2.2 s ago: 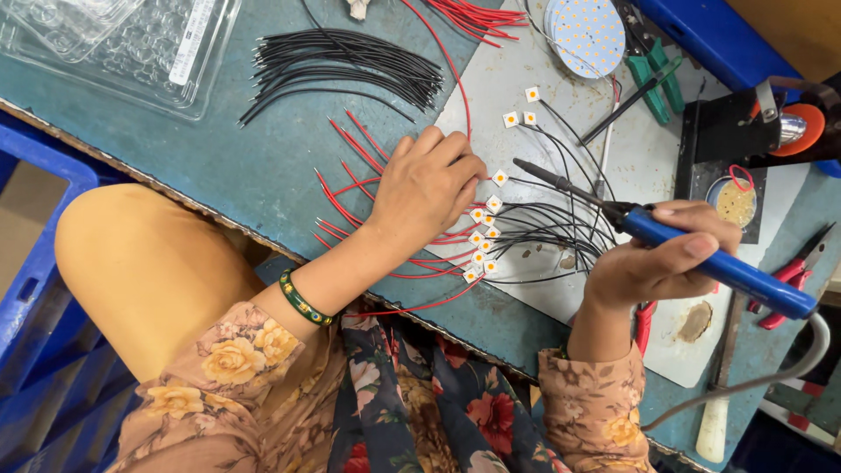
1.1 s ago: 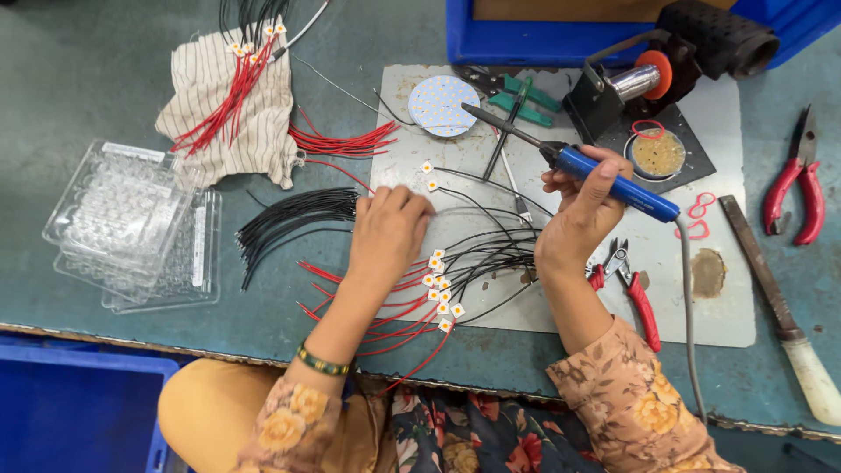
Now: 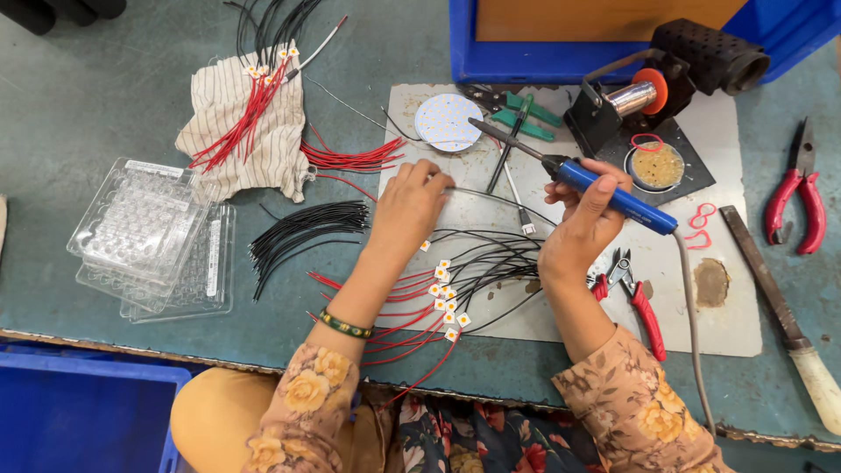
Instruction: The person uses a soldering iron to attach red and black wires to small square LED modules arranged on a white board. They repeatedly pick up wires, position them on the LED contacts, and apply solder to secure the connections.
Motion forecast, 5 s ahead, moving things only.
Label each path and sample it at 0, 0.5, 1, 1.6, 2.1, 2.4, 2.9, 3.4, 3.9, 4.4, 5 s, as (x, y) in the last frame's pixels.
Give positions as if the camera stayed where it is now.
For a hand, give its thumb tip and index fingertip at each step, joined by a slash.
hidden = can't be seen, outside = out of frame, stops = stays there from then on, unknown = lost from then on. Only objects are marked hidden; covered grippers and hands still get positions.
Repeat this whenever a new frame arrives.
blue soldering iron: (576, 175) (568, 177) (572, 183) (566, 188) (544, 230) (522, 228) (508, 236) (504, 249) (504, 250) (502, 249) (489, 259)
red wire: (344, 180) (346, 187) (366, 221) (315, 240) (335, 269) (337, 271) (339, 273) (345, 277) stops
square LED module with black wire: (444, 188) (430, 219) stops
left hand: (447, 203)/(450, 184) (392, 241)/(396, 227) (392, 240)/(393, 227) (395, 228)/(394, 223) (403, 263)/(399, 257) (406, 268)/(400, 264) (405, 265)/(399, 263) (410, 267)/(403, 266) stops
right hand: (612, 181)/(590, 167) (605, 185)/(580, 172) (613, 188)/(586, 176) (604, 191)/(580, 181) (574, 228)/(559, 217) (534, 221)/(532, 214) (515, 221)/(522, 224) (512, 233)/(517, 233) (513, 232)/(520, 235) (510, 233)/(517, 235) (489, 244)/(502, 241)

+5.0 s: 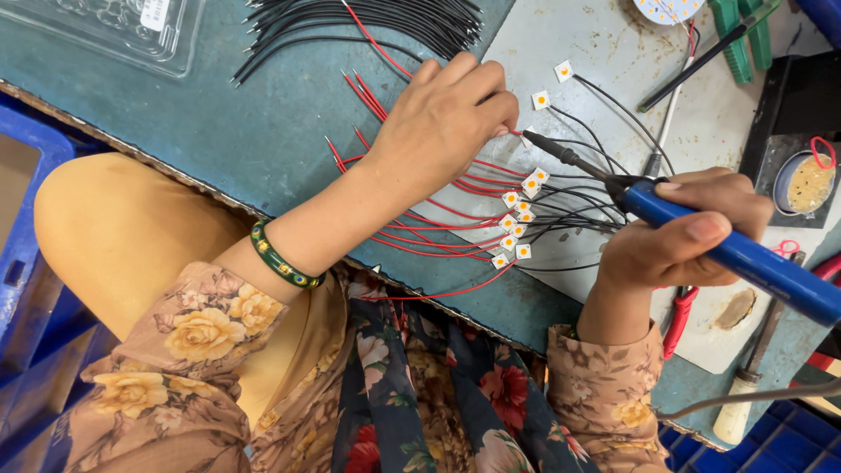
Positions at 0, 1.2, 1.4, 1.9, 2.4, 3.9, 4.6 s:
blue soldering iron: (668, 217) (679, 210) (676, 211) (685, 224) (697, 194) (781, 142) (790, 159)
red wire: (407, 76) (411, 73) (411, 73) (411, 76) (411, 75) (463, 137) (463, 137)
left hand: (506, 129)/(503, 126) (508, 127)/(505, 125) (507, 126)/(504, 125) (498, 121)/(501, 123) (502, 124)/(502, 122) outside outside
right hand: (720, 217)/(693, 199) (739, 205)/(705, 198) (725, 201)/(699, 196) (735, 219)/(707, 211) (779, 209)/(739, 198) outside/(805, 137) outside/(808, 148)

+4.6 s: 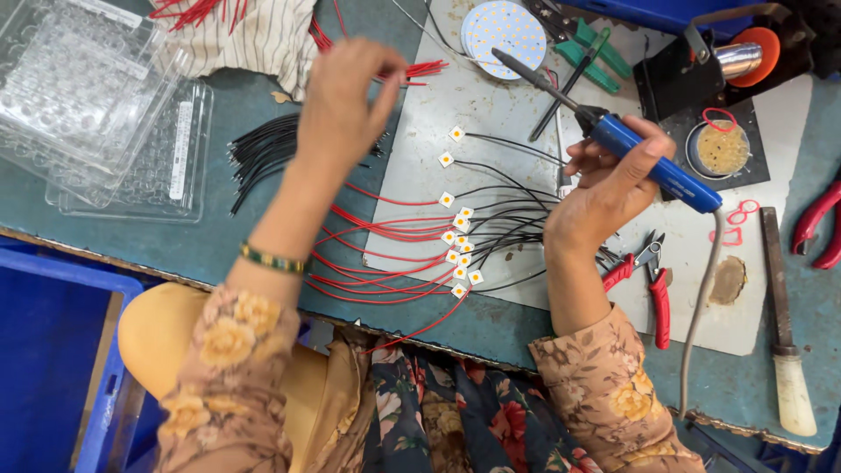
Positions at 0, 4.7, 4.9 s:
blue soldering iron: (610, 133) (574, 193) (600, 183)
right hand: (664, 146)/(627, 121) (615, 198)/(600, 193) (639, 208)/(616, 206)

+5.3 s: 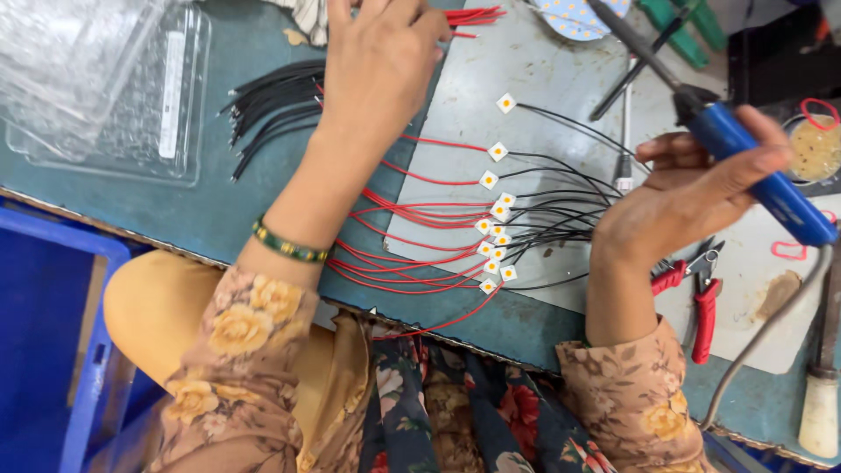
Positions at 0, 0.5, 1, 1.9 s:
blue soldering iron: (716, 129) (720, 116) (751, 128) (681, 147)
red wire: hidden hidden (522, 110) (351, 92)
square LED module with black wire: (506, 102) (506, 102) (499, 108) (489, 106)
left hand: (437, 56)/(437, 44) outside (504, 102)/(513, 94) (457, 100)/(471, 93)
right hand: (776, 171)/(735, 121) (784, 152)/(733, 113) (811, 171)/(765, 117) (768, 181)/(708, 143)

